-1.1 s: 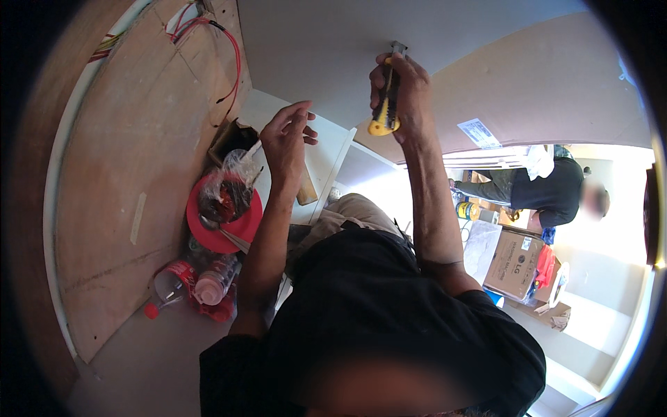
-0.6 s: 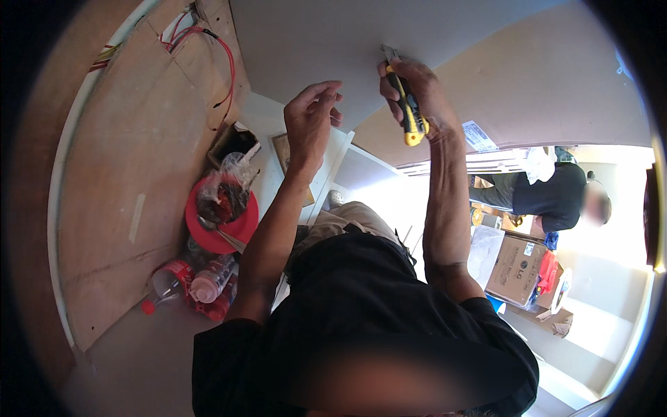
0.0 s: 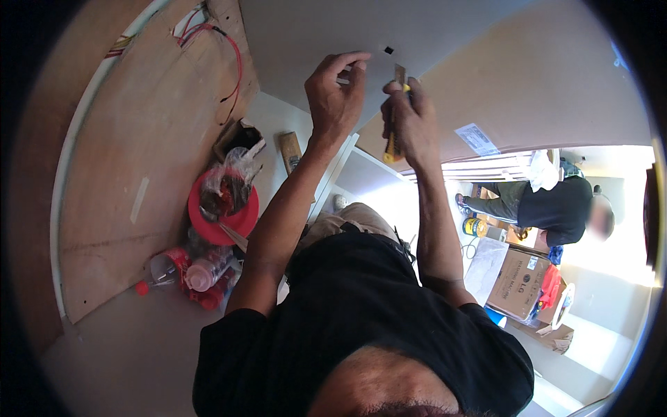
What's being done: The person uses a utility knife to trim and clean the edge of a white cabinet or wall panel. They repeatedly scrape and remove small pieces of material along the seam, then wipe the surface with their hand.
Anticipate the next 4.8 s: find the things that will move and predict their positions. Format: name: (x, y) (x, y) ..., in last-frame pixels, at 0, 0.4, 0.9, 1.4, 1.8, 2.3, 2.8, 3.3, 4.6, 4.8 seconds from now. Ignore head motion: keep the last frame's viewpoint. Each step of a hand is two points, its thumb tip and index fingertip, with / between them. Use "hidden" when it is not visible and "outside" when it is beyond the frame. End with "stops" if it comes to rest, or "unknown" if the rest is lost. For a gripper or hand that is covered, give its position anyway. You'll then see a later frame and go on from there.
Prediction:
yellow and black utility knife: (396, 115) (380, 99) (382, 97) (404, 117) (416, 137) (405, 146) (403, 162) (396, 161) (392, 122) (388, 106)
left hand: (361, 66)/(365, 56) (361, 63)/(367, 52) (363, 60)/(370, 49) (389, 66)/(388, 53) (393, 61)/(395, 55) (387, 58)/(395, 53) (394, 61)/(393, 52) (405, 71)/(400, 51) (363, 77)/(369, 66) (352, 92)/(359, 86)
right hand: (396, 83)/(388, 95) (378, 71)/(385, 82) (374, 66)/(375, 76) (407, 95)/(397, 104) (422, 112)/(411, 120) (409, 123)/(398, 130) (413, 130)/(402, 139) (398, 139)/(390, 146) (403, 100)/(385, 107) (391, 80)/(384, 91)

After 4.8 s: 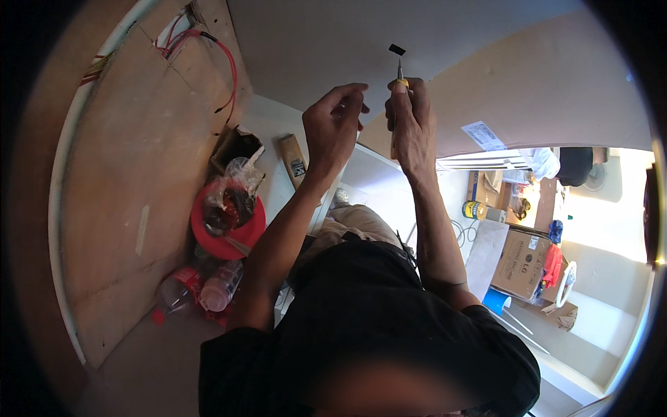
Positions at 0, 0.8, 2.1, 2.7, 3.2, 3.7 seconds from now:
yellow and black utility knife: (398, 109) (435, 121) (392, 111) (408, 128) (414, 134) (395, 133)
left hand: (359, 95)/(365, 88) (420, 68)/(415, 60) (377, 58)/(379, 50) (379, 58)/(387, 54) (382, 56)/(387, 53) (377, 52)/(369, 45)
right hand: (402, 83)/(392, 93) (443, 98)/(432, 100) (387, 104)/(391, 105) (404, 120)/(401, 122) (408, 126)/(406, 129) (388, 129)/(394, 126)

